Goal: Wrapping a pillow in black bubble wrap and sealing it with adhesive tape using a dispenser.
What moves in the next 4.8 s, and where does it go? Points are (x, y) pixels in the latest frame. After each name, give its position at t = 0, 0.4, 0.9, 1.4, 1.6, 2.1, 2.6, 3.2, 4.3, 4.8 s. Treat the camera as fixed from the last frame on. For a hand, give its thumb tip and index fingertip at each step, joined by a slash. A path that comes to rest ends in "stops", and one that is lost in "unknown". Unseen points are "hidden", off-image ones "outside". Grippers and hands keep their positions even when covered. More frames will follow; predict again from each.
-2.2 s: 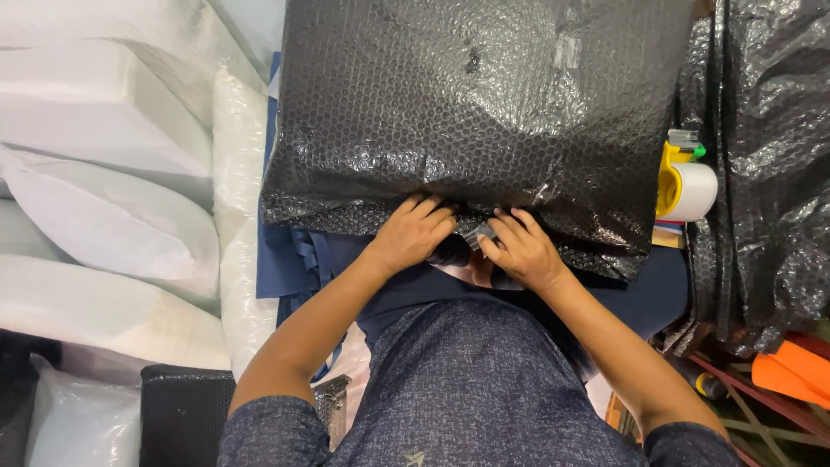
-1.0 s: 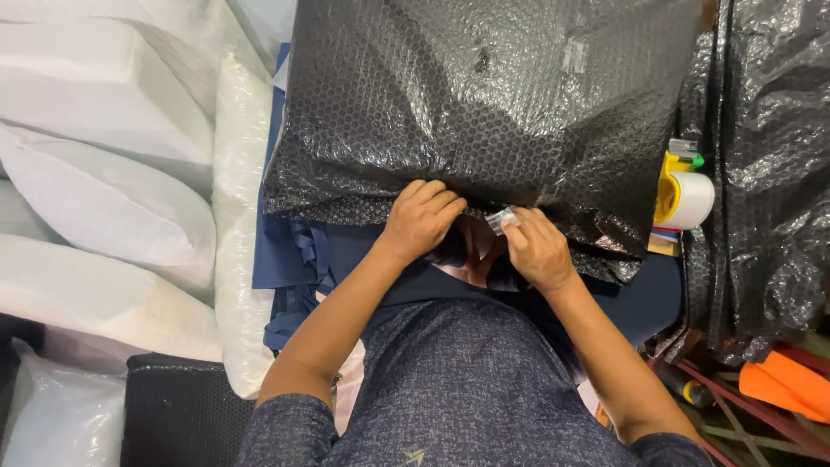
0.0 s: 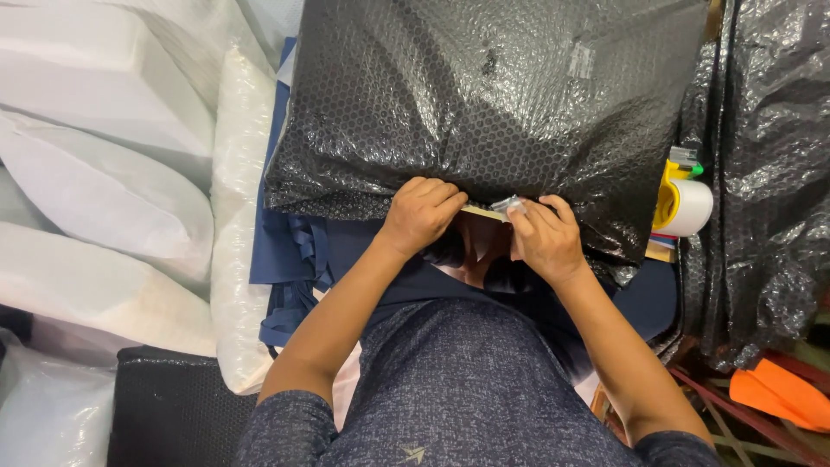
piece of clear tape: (507, 205) (514, 196) (518, 199) (525, 199) (508, 235) (497, 220) (496, 206) (494, 218) (482, 199) hidden
right hand: (513, 212)/(508, 209) (512, 205)/(517, 193) (511, 203)/(521, 195) (508, 211)/(530, 201) (493, 242)/(508, 236) (490, 219)/(490, 219) (497, 205)/(495, 207) (497, 218)/(490, 215) (491, 203)/(484, 197) (488, 197)/(483, 194)

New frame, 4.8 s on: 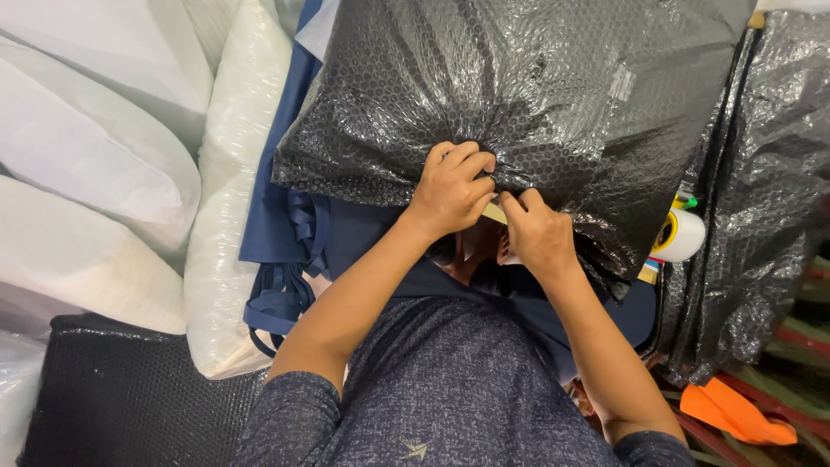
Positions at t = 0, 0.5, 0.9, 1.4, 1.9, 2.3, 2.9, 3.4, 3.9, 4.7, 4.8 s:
pillow wrapped in black bubble wrap: (521, 82) (519, 83) (520, 82) (518, 82) (515, 84) (514, 83) (514, 83) (513, 83) (516, 82) (539, 87) (544, 88)
left hand: (498, 188)/(484, 189) (497, 187)/(485, 188) (498, 188)/(484, 188) (510, 201)/(482, 186) (506, 191)/(480, 185) (505, 186)/(478, 188) (504, 189)/(478, 188) (513, 186)/(479, 188) (506, 191)/(481, 187) (524, 192)/(499, 191) (523, 194)/(498, 192)
right hand: (511, 200)/(504, 197) (504, 191)/(516, 195) (504, 190)/(522, 199) (502, 194)/(533, 201) (501, 200)/(533, 202) (507, 199)/(533, 202) (507, 205)/(537, 200) (515, 200)/(536, 199) (518, 201)/(537, 199) (633, 280)/(634, 279) (631, 279)/(633, 276)

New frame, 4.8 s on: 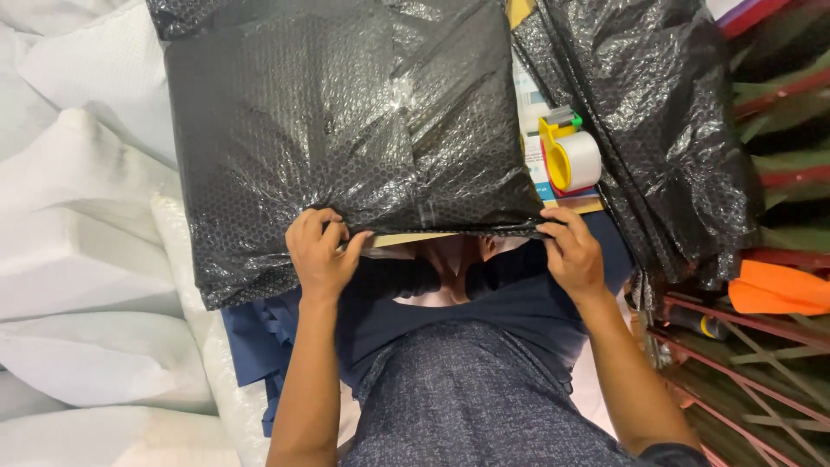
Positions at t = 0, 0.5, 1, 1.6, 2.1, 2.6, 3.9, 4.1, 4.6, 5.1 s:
yellow tape dispenser with roll: (569, 153) (569, 153) (569, 153) (580, 152) (555, 199) (436, 275) (420, 308) (420, 305) (430, 292) (433, 289)
left hand: (371, 228)/(344, 242) (373, 236)/(346, 246) (375, 239)/(347, 248) (402, 275)/(395, 276) (487, 267)/(469, 225) (417, 272)/(414, 227) (409, 278)/(427, 260) (412, 274)/(427, 258) (423, 264)/(435, 241) (427, 262)/(433, 239)
right hand: (545, 231)/(539, 230) (528, 206)/(530, 198) (547, 210)/(557, 194) (575, 178)/(617, 140) (543, 243)/(606, 203) (471, 282)/(475, 241) (441, 258)/(449, 263) (443, 254)/(451, 257) (448, 249)/(456, 250) (459, 243)/(465, 244)

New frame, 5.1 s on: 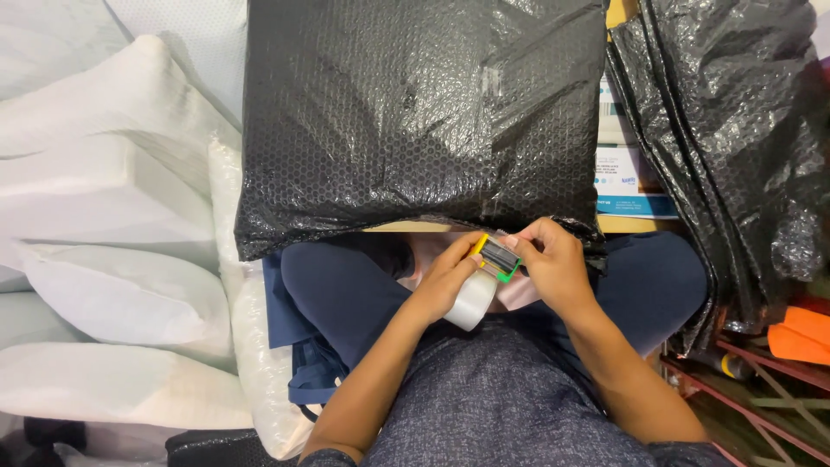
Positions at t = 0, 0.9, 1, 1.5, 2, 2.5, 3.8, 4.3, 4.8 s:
yellow tape dispenser with roll: (477, 285) (472, 289) (472, 290) (469, 292) (466, 291) (470, 291) (471, 292) (474, 268) (556, 264)
piece of clear tape: hidden hidden hidden hidden hidden hidden (490, 278) (508, 275) hidden
left hand: (481, 257)/(487, 236) (494, 263)/(492, 257) (494, 263)/(492, 257) (479, 266)/(486, 255) (474, 277)/(477, 259) (475, 282)/(483, 261) (477, 291)/(477, 269) (461, 248)/(481, 231) (545, 238)/(576, 207)
right hand: (511, 243)/(516, 245) (510, 248)/(513, 254) (511, 246)/(514, 252) (509, 246)/(511, 251) (494, 258)/(495, 254) (491, 259)/(494, 258) (483, 271)/(482, 271) (502, 283)/(500, 270) (560, 269)/(558, 274)

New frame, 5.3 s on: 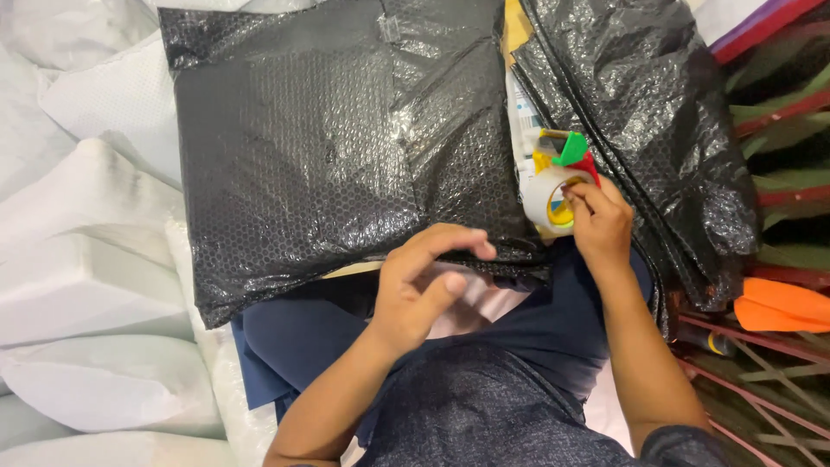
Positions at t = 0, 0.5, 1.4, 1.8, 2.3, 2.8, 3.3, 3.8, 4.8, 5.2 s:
piece of clear tape: hidden hidden hidden hidden (511, 228) (500, 250) (481, 247) (478, 250) (478, 249) (480, 243)
left hand: (466, 282)/(485, 244) (519, 404)/(523, 375) (591, 371)/(574, 347) (567, 373)/(547, 348) (515, 253)/(504, 220) (492, 238)/(497, 235) (484, 241)/(481, 227) (470, 248)/(468, 225) (463, 257)/(473, 254) (466, 251)/(474, 252)
right hand: (571, 199)/(568, 194) (573, 180)/(571, 176) (573, 187)/(574, 183) (570, 200)/(570, 194) (510, 225)/(518, 216) (504, 271)/(500, 235) (513, 228)/(473, 254) (496, 245)/(493, 249) (503, 243)/(491, 246) (496, 250)/(500, 243)

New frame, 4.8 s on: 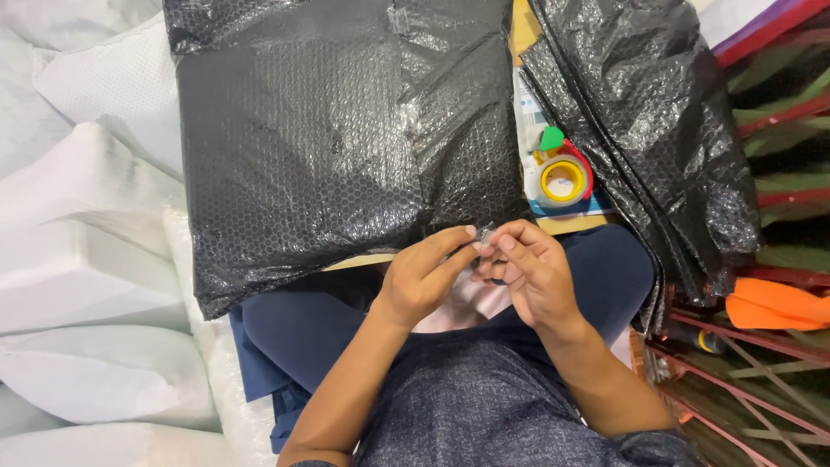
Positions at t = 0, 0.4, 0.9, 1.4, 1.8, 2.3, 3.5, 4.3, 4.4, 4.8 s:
left hand: (467, 248)/(477, 246) (470, 242)/(478, 244) (468, 249)/(480, 234) (472, 233)/(473, 224) (478, 237)/(478, 225) (477, 237)/(478, 227) (471, 240)/(474, 233) (475, 245)/(479, 238) stops
right hand: (507, 236)/(495, 239) (499, 243)/(503, 236) (489, 240)/(498, 238) (471, 249)/(491, 236) (480, 234)/(488, 228) (485, 228)/(485, 230) (497, 231)/(484, 227) (488, 232)/(488, 236) stops

